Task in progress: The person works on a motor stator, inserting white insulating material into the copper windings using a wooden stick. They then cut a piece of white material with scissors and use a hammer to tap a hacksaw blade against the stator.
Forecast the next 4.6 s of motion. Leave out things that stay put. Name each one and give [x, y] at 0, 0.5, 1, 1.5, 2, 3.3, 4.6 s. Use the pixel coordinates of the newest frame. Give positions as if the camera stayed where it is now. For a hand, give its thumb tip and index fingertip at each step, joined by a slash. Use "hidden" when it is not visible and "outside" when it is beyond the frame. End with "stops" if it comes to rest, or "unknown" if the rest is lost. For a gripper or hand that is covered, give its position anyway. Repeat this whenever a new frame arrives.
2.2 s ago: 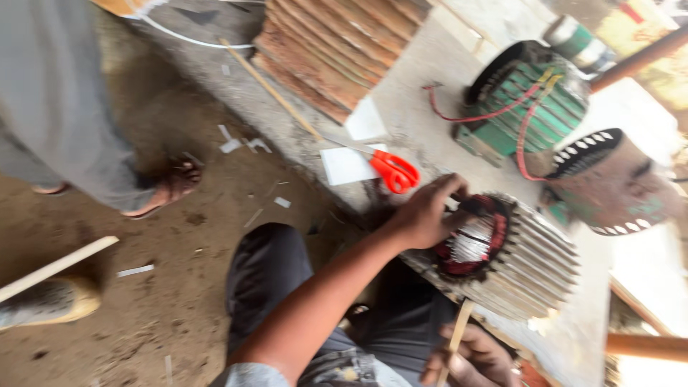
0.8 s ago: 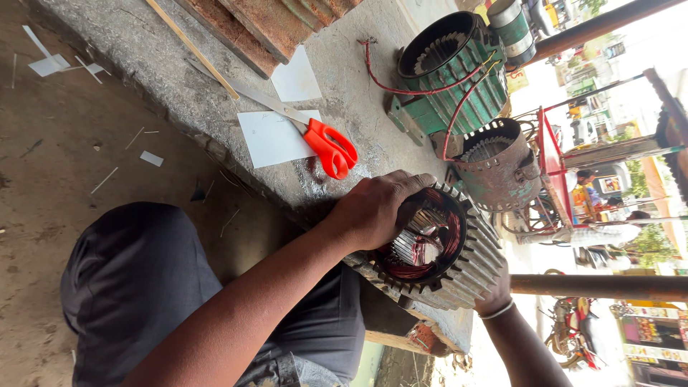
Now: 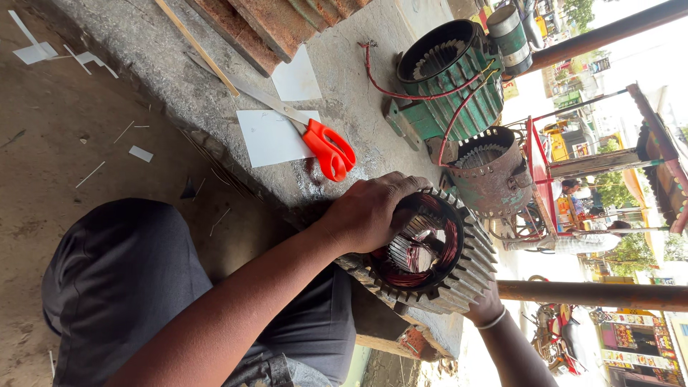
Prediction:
left hand: [405, 219]/[425, 180] [403, 219]/[418, 179] [401, 219]/[426, 178] [408, 217]/[428, 180] [408, 218]/[430, 182] [407, 221]/[437, 189] [407, 219]/[437, 190]
right hand: [430, 278]/[430, 261] [437, 292]/[432, 277] [429, 266]/[434, 254] [426, 250]/[433, 227] [432, 266]/[441, 246] [450, 244]/[448, 221] [439, 252]/[446, 227]

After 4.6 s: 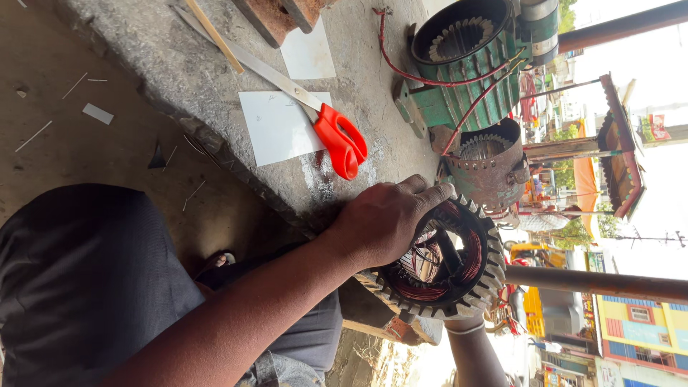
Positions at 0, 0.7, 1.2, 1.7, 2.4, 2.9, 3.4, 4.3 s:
right hand: [435, 246]/[444, 221] [433, 245]/[446, 222] [432, 236]/[444, 214] [430, 242]/[442, 221] [440, 268]/[454, 253] [437, 249]/[455, 225] [450, 253]/[463, 228] [445, 237]/[446, 219]

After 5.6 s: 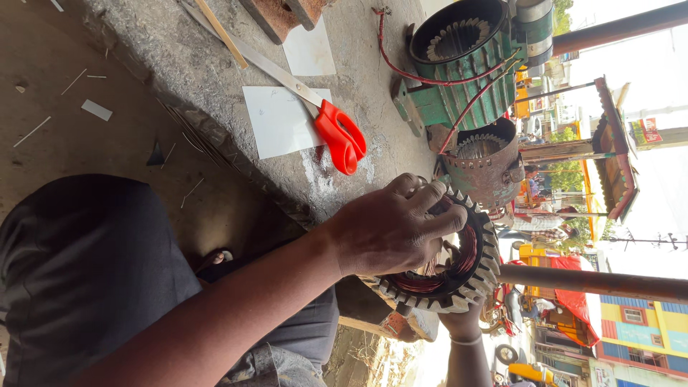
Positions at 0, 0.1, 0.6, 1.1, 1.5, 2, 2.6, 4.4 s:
left hand: [432, 244]/[422, 233] [433, 242]/[421, 228] [423, 227]/[427, 222] [427, 229]/[437, 218] [430, 214]/[439, 200] [440, 221]/[436, 219] [430, 220]/[447, 202] [420, 203]/[449, 167]
right hand: [431, 281]/[446, 263] [427, 265]/[442, 245] [428, 239]/[439, 224] [427, 237]/[433, 226] [429, 234]/[433, 226] [431, 230]/[431, 226] [460, 258]/[452, 259] [422, 280]/[429, 264]

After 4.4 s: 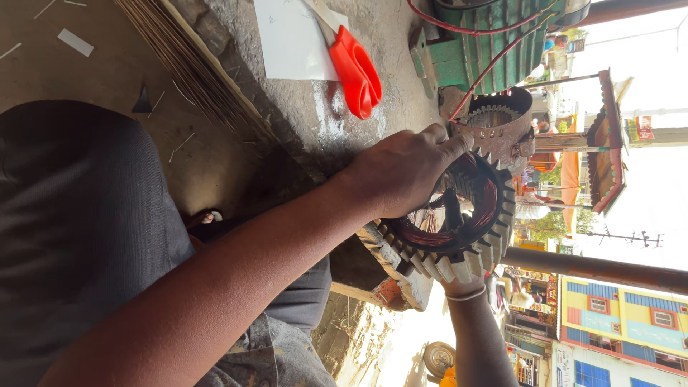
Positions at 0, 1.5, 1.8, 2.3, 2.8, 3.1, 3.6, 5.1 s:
left hand: [429, 166]/[464, 130] [430, 180]/[463, 140] [426, 182]/[461, 135] [430, 189]/[462, 143] [435, 191]/[466, 141] [431, 181]/[468, 145] [438, 189]/[465, 140] [436, 183]/[468, 151]
right hand: [419, 250]/[428, 234] [423, 245]/[432, 229] [424, 248]/[434, 233] [425, 241]/[435, 225] [427, 242]/[437, 226] [426, 240]/[436, 224] [429, 241]/[437, 225] [432, 239]/[439, 223]

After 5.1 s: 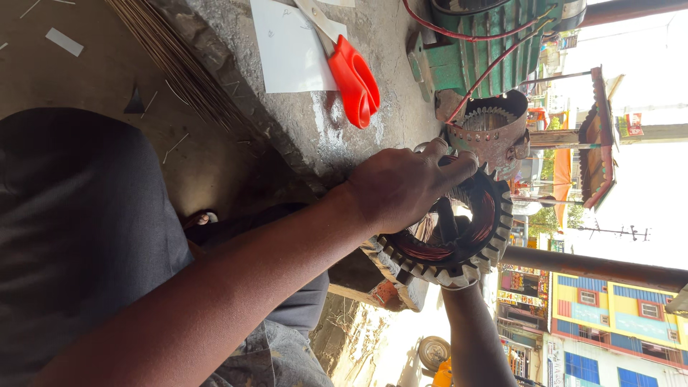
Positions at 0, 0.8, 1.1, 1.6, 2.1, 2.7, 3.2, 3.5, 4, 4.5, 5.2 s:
left hand: [433, 188]/[465, 156] [434, 199]/[466, 158] [434, 202]/[464, 160] [432, 203]/[462, 156] [435, 195]/[466, 157] [434, 193]/[463, 157] [433, 190]/[468, 150] [432, 196]/[470, 151] [434, 203]/[468, 150] [434, 193]/[469, 154] [437, 191]/[469, 154]
right hand: [429, 241]/[435, 225] [433, 241]/[439, 226] [434, 236]/[440, 221] [437, 238]/[442, 224] [440, 239]/[444, 224] [444, 237]/[448, 223] [447, 232]/[449, 217] [447, 236]/[449, 222] [449, 237]/[450, 224] [452, 234]/[452, 221] [455, 231]/[455, 218]

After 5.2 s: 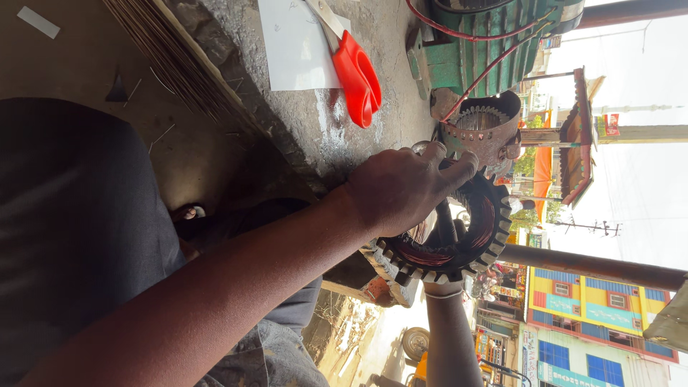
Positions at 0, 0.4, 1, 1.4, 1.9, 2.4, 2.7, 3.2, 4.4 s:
right hand: [446, 228]/[447, 217] [446, 227]/[447, 215] [452, 210]/[473, 194] [447, 217]/[475, 201] [443, 203]/[472, 186] [446, 205]/[456, 192] [451, 219]/[450, 208] [426, 220]/[447, 201] [419, 202]/[429, 191]

